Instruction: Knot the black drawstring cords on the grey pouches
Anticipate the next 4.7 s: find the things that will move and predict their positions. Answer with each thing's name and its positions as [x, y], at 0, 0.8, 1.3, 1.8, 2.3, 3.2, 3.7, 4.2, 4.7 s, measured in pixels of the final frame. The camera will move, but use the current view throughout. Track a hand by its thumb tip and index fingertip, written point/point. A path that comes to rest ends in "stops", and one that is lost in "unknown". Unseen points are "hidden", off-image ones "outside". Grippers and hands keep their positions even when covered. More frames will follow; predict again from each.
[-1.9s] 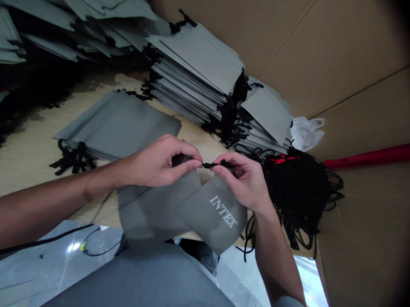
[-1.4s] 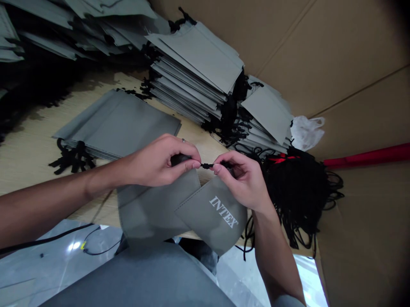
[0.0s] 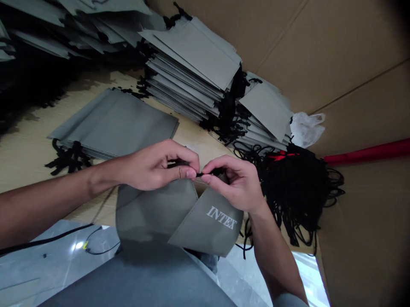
grey INTEX drawstring pouch: [154, 213] [156, 214] [150, 207] [156, 204] [156, 207] stops
grey INTEX drawstring pouch: [210, 222] [208, 212] [205, 204] [208, 203] [208, 206] [209, 211] [212, 210] stops
left hand: [198, 176]/[192, 184] [195, 170]/[198, 173] [202, 166]/[205, 155] [205, 157]/[197, 160] [206, 160]/[197, 164] [203, 163]/[199, 166] [204, 167]/[199, 167] stops
right hand: [201, 179]/[201, 173] [213, 172]/[210, 162] [216, 164]/[204, 153] [215, 165]/[209, 166] [210, 166]/[209, 157] [205, 171]/[210, 166] [207, 170]/[206, 162] [207, 172]/[206, 159] [206, 172]/[205, 158]

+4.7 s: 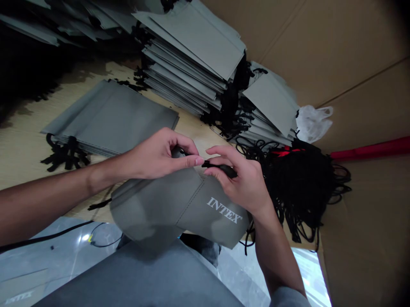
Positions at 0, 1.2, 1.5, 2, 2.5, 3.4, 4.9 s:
grey INTEX drawstring pouch: [153, 207] [158, 217] [156, 217] [155, 219] [153, 222] [151, 226] [156, 213]
grey INTEX drawstring pouch: [215, 210] [214, 210] [213, 210] [214, 211] [211, 213] [209, 216] [213, 216]
left hand: [204, 165]/[201, 166] [202, 161]/[204, 159] [201, 159]/[201, 156] [197, 163]/[204, 164] [194, 164]/[196, 165] [193, 169]/[189, 172] [203, 166]/[204, 169]
right hand: [208, 169]/[206, 154] [210, 163]/[206, 158] [210, 163]/[204, 158] [209, 167]/[204, 160] [205, 169]/[202, 162] [202, 171]/[198, 166] [210, 165]/[209, 157]

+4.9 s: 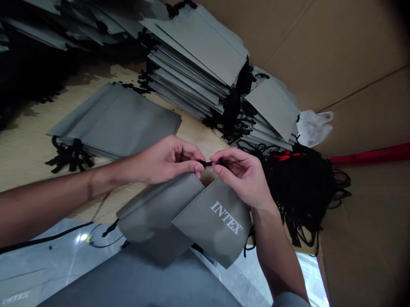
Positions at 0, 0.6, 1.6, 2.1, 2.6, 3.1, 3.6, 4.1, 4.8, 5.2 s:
grey INTEX drawstring pouch: [159, 216] [160, 220] [149, 211] [149, 210] [150, 209] [149, 210] [149, 212] [149, 210] [145, 214] [137, 224]
grey INTEX drawstring pouch: [216, 220] [213, 216] [212, 222] [214, 217] [217, 217] [217, 218] [212, 218] [208, 221] [209, 220] [215, 233]
left hand: [206, 170]/[206, 173] [207, 174]/[209, 167] [201, 173]/[197, 176] [203, 165]/[199, 171] [203, 168]/[195, 172] [203, 169]/[193, 173] [203, 172]/[198, 176] [204, 172]/[196, 175] [200, 178]/[188, 187] [204, 173]/[191, 182]
right hand: [213, 169]/[212, 161] [208, 169]/[212, 163] [204, 177]/[208, 169] [211, 171]/[211, 163] [211, 169]/[208, 168] [213, 170]/[211, 169] [200, 181]/[201, 168] [206, 175]/[208, 171] [201, 181]/[204, 175] [213, 171]/[210, 163]

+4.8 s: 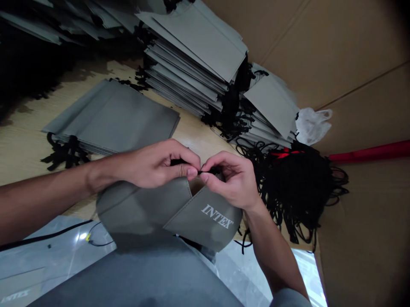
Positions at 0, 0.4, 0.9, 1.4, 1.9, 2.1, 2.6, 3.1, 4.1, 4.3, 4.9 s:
grey INTEX drawstring pouch: [142, 211] [134, 222] [142, 210] [143, 209] [143, 209] [144, 209] [143, 209] [144, 211] [143, 212] [145, 211] [148, 217]
grey INTEX drawstring pouch: [207, 217] [213, 230] [213, 205] [208, 208] [209, 207] [209, 207] [209, 207] [208, 207] [206, 218] [203, 220] [211, 245]
left hand: [198, 176]/[187, 184] [203, 170]/[190, 180] [203, 159]/[200, 166] [204, 161]/[202, 168] [203, 162]/[202, 168] [203, 163]/[202, 168] [201, 162]/[201, 168] [202, 168]/[192, 176] [192, 171]/[177, 178] [189, 172]/[173, 175] [193, 165]/[188, 180]
right hand: [199, 179]/[202, 172] [211, 168]/[209, 160] [214, 164]/[216, 158] [208, 168]/[213, 170] [209, 165]/[212, 170] [209, 166]/[211, 170] [209, 166]/[211, 171] [202, 174]/[204, 158] [197, 179]/[200, 172] [195, 177]/[202, 172] [196, 171]/[199, 174]

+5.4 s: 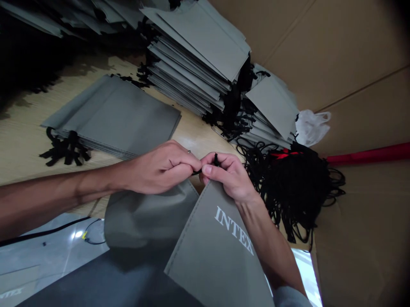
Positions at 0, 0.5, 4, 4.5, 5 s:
grey INTEX drawstring pouch: [147, 219] [144, 218] [213, 173] [205, 182] [198, 196]
grey INTEX drawstring pouch: [217, 247] [208, 231] hidden hidden hidden
left hand: [189, 167]/[178, 183] [199, 162]/[180, 171] [207, 157]/[206, 160] [196, 163]/[202, 146] [199, 156]/[200, 154]
right hand: [197, 169]/[200, 171] [207, 166]/[199, 165] unknown

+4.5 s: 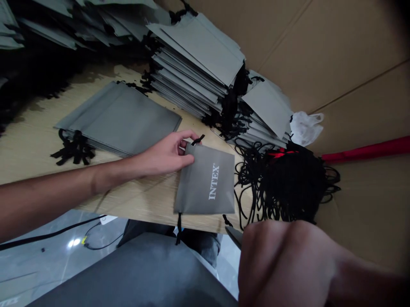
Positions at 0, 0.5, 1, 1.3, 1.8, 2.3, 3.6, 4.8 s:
grey INTEX drawstring pouch: [205, 179] [199, 193] [176, 200] [172, 198] [167, 197] [166, 197] [165, 198] [175, 182]
grey INTEX drawstring pouch: hidden hidden [217, 200] [211, 198] [207, 200] [206, 201] [206, 202] [204, 204]
left hand: [196, 161]/[202, 145] [199, 154]/[200, 153] [200, 155]/[205, 155] [201, 155]/[200, 155] [199, 155]/[204, 156] [199, 155]/[204, 158] [200, 155]/[204, 159] [202, 141]/[200, 139]

